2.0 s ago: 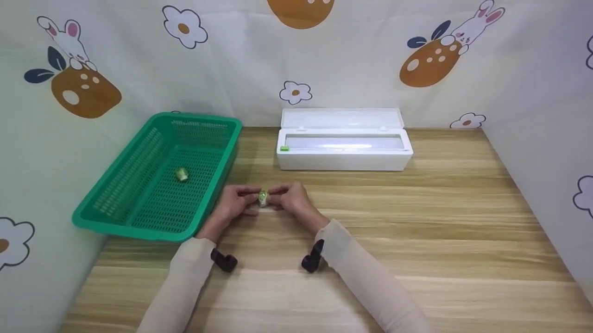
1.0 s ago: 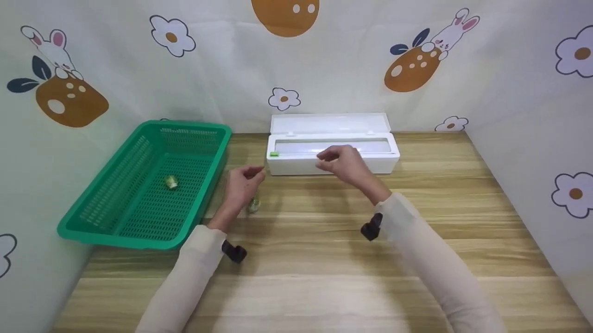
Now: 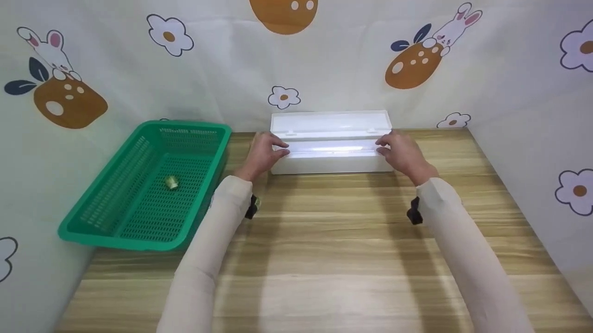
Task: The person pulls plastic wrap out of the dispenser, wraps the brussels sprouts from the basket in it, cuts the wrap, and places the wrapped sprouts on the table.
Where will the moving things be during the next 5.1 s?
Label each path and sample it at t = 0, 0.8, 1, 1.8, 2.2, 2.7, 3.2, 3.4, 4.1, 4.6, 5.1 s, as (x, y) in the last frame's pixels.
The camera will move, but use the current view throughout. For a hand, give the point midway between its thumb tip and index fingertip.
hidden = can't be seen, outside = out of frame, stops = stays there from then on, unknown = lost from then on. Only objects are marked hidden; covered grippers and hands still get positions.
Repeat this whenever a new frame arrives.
clear plastic wrap sheet: (333, 150) (334, 150) (334, 150) (334, 149) (333, 144) (333, 143) (332, 144) (332, 143) (333, 139) (333, 133) (334, 129)
left hand: (285, 152) (287, 155) (287, 155) (285, 148) (285, 141) (286, 143) (279, 141) (278, 139) (277, 130) (275, 120) (273, 112)
right hand: (375, 151) (375, 151) (375, 151) (377, 148) (377, 140) (375, 140) (379, 141) (380, 139) (386, 132) (388, 120) (391, 112)

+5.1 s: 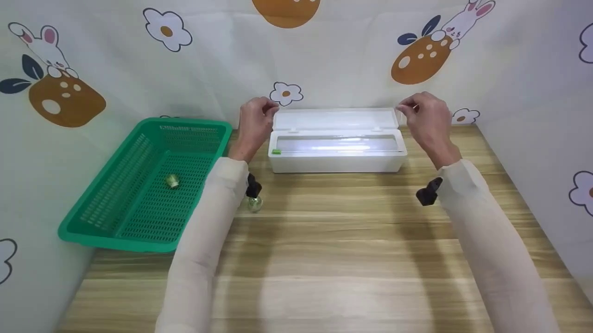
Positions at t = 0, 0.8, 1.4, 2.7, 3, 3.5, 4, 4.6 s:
clear plastic wrap sheet: (337, 127) (338, 117) (340, 112) (342, 103) (343, 109) (344, 129) (344, 149) (341, 182)
left hand: (275, 109) (272, 91) (271, 78) (264, 63) (262, 81) (263, 116) (262, 158) (270, 207)
right hand: (397, 108) (404, 87) (410, 73) (423, 56) (428, 73) (435, 113) (431, 157) (412, 211)

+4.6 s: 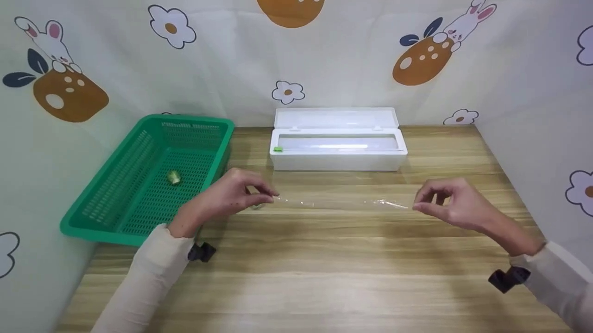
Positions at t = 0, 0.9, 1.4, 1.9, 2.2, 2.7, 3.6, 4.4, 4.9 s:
clear plastic wrap sheet: (342, 180) (348, 188) (347, 192) (341, 195) stops
left hand: (271, 204) (306, 204) (304, 224) (275, 236) (276, 241) (277, 242) (278, 246) (257, 206) (209, 163)
right hand: (412, 211) (398, 233) (396, 233) (397, 238) (394, 243) (387, 242) (393, 231) (395, 238) (395, 237)

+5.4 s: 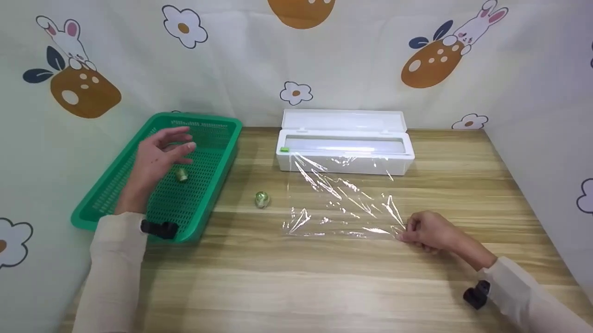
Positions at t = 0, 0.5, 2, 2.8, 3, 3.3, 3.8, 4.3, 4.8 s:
green brussels sprout: (182, 175) (182, 175) (181, 175) (184, 141) (184, 131) (198, 124) (220, 117) (250, 118) (280, 142)
left hand: (188, 140) (171, 136) (176, 171) (180, 137) (181, 127) (195, 121) (219, 115) (249, 120) (278, 143)

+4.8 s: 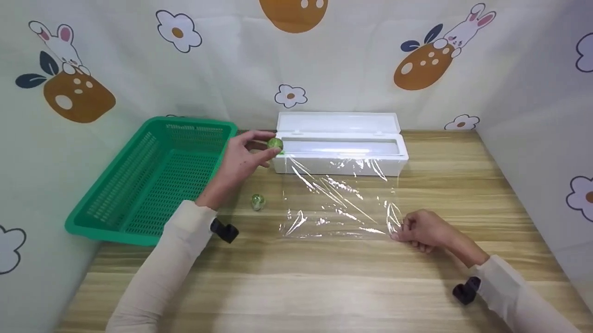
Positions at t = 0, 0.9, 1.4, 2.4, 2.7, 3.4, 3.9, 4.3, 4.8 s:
green brussels sprout: (275, 144) (328, 179) (344, 193) (344, 208) stops
left hand: (273, 146) (328, 183) (343, 196) (343, 210) (342, 210) (301, 232) (286, 237) (286, 231) (286, 213)
right hand: (396, 240) (396, 240) (397, 240) (396, 240) (396, 241) (393, 240) (391, 241) (394, 236) (396, 221)

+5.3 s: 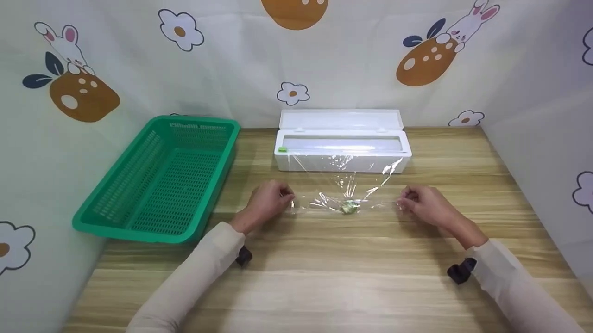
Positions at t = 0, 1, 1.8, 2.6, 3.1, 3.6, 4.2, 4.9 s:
left hand: (289, 200) (288, 199) (293, 205) (289, 204) (312, 199) (336, 211) (340, 211) (342, 201)
right hand: (397, 204) (395, 202) (396, 197) (398, 189) (374, 196) (355, 210) (352, 207) (346, 201)

